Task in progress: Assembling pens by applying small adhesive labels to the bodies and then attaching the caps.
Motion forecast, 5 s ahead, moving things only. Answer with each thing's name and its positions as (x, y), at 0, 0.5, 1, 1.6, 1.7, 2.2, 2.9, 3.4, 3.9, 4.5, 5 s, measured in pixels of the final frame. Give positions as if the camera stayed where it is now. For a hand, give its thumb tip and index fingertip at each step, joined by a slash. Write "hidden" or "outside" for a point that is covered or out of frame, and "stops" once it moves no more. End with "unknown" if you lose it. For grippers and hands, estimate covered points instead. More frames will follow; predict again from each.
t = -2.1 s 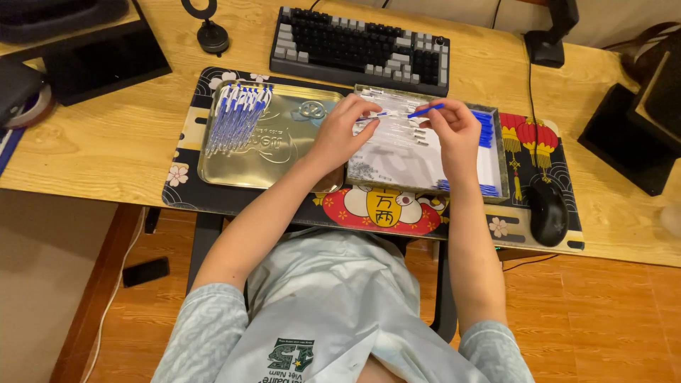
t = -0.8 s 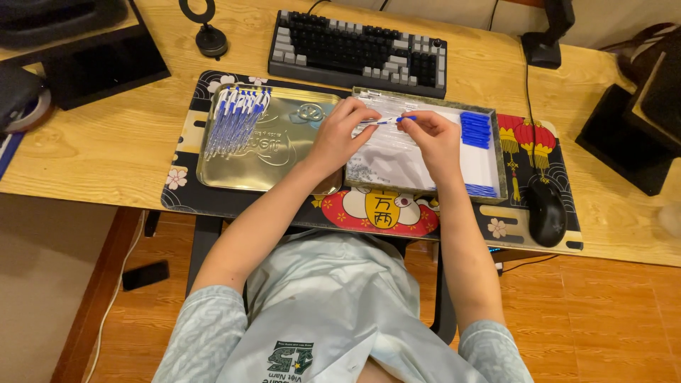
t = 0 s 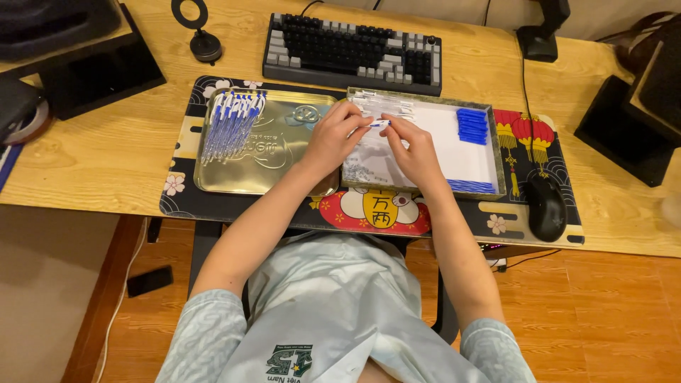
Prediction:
clear pen body with white clip: (371, 124) (374, 118) (375, 131) (379, 126) (378, 129) (380, 131) (258, 82) (231, 98) hidden hidden hidden
left hand: (368, 127)/(369, 123) (370, 123)/(374, 116) (376, 134)/(380, 128) (375, 128)/(377, 126) (379, 133)/(379, 128) (381, 134)/(381, 129) (264, 89)/(258, 82) (235, 101)/(227, 102) (240, 111)/(239, 116) (253, 109)/(249, 110) (328, 120)/(328, 119)
right hand: (390, 128)/(382, 114) (399, 129)/(391, 115) (400, 130)/(387, 127) (417, 117)/(391, 119) (415, 120)/(389, 121) (409, 123)/(391, 126) (413, 120)/(396, 119) (403, 121)/(387, 125) (401, 123)/(387, 128) (404, 124)/(388, 124) (383, 150)/(385, 141)

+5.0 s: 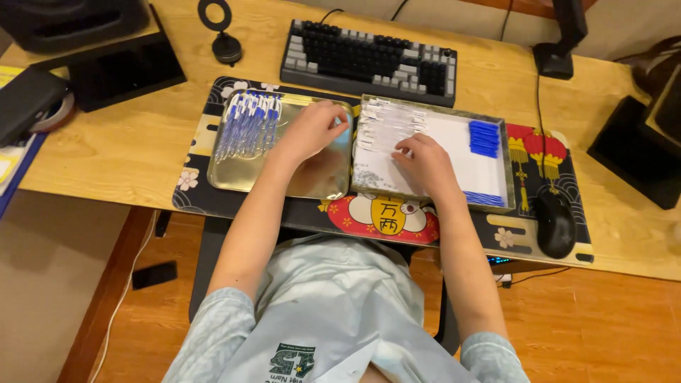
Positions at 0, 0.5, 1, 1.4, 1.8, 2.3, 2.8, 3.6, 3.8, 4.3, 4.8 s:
clear pen body with white clip: hidden (391, 153) (391, 119) (383, 106) (390, 120) (389, 127) (386, 133) stops
left hand: (345, 126)/(345, 124) (384, 149)/(375, 150) (396, 130)/(395, 124) (382, 121)/(384, 113) (388, 132)/(391, 123) (390, 136)/(392, 128) (387, 140)/(386, 132) (390, 140)/(388, 136) (389, 140)/(388, 135) (388, 142)/(389, 135) (391, 141)/(392, 132)
right hand: (397, 157)/(399, 149) (395, 160)/(400, 156) (395, 138)/(393, 132) (374, 172)/(373, 166) (372, 174)/(371, 169) (377, 175)/(381, 164) (403, 144)/(401, 137) (413, 136)/(417, 134) (413, 135)/(415, 135) (415, 135)/(412, 128) (445, 163)/(439, 161)

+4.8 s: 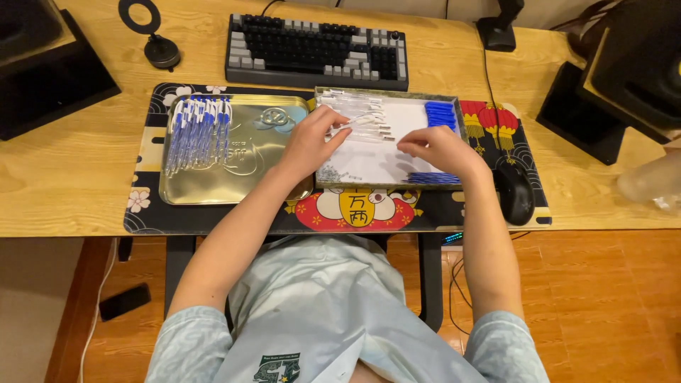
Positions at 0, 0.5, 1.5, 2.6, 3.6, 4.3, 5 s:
thin blue ink refill: hidden (430, 177) (378, 134) (410, 100) (408, 103) (362, 117) (345, 127)
right hand: (404, 147)/(398, 146) (426, 179)/(424, 176) (374, 138)/(370, 133) (427, 95)/(420, 90) (427, 101)/(418, 92) (372, 121)/(365, 113) (432, 138)/(432, 136)

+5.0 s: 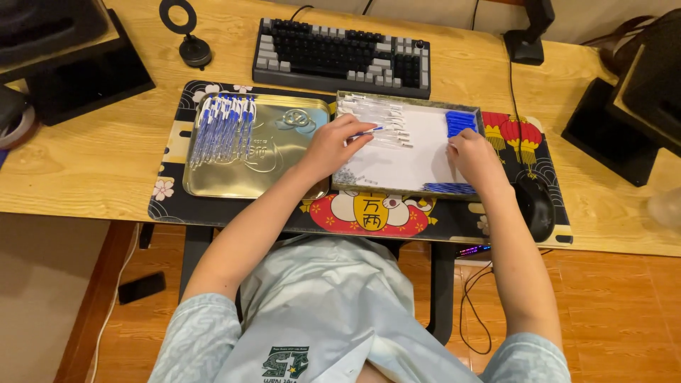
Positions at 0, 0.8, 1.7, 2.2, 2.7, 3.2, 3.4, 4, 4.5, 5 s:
blue pen cap: hidden (451, 146) (426, 131) (407, 120) (406, 127) (404, 126) (404, 126) (400, 129) (392, 131) (391, 133)
right hand: (452, 148)/(451, 146) (454, 149)/(455, 144) (425, 111)/(419, 103) (406, 123)/(398, 110) (397, 128)/(393, 121) (406, 124)/(400, 123) (406, 125)/(400, 122) (398, 128)/(392, 124) (396, 131)/(391, 121) (396, 132)/(391, 129)

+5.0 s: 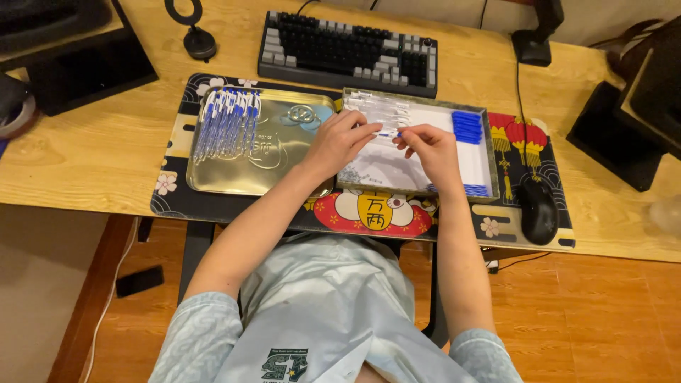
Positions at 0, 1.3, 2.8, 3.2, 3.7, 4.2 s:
clear pen body with white clip: (378, 133) (382, 137) (218, 89) hidden hidden hidden
left hand: (373, 133)/(379, 128) (380, 138)/(388, 133) (239, 107)/(227, 93) (247, 104)/(237, 98) (260, 113)/(251, 114) (261, 113)/(251, 110)
right hand: (404, 134)/(399, 130) (423, 127)/(397, 128) (420, 124)/(406, 124) (399, 133)/(402, 130) (394, 147)/(398, 137) (394, 147)/(399, 137)

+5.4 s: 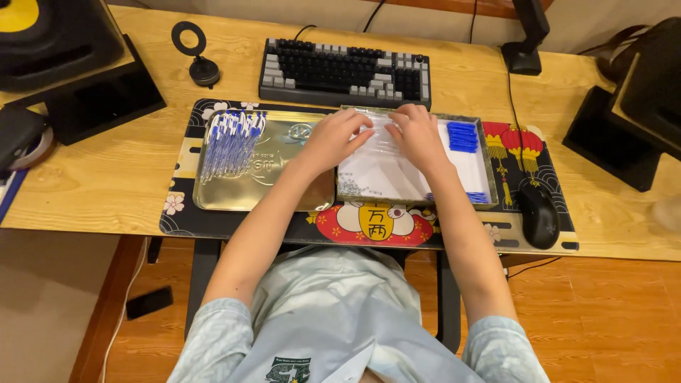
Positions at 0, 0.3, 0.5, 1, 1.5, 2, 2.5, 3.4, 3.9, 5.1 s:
clear pen body with white clip: hidden hidden hidden hidden hidden (361, 107) (356, 114) (357, 116) (357, 117) (364, 131)
left hand: (370, 134)/(370, 129) (370, 142)/(374, 140) (371, 142)/(372, 141) (369, 142)/(370, 143) (370, 142)/(370, 144) (380, 134)/(385, 120) (353, 120)/(356, 110) (355, 120)/(358, 109) (356, 122)/(360, 110) (365, 137)/(369, 130)
right hand: (389, 127)/(389, 118) (390, 132)/(390, 123) (391, 127)/(393, 122) (396, 125)/(398, 123) (400, 125)/(403, 122) (388, 127)/(392, 121) (367, 158)/(364, 155) (340, 176)/(342, 171) (350, 171)/(353, 167) (385, 133)/(384, 127)

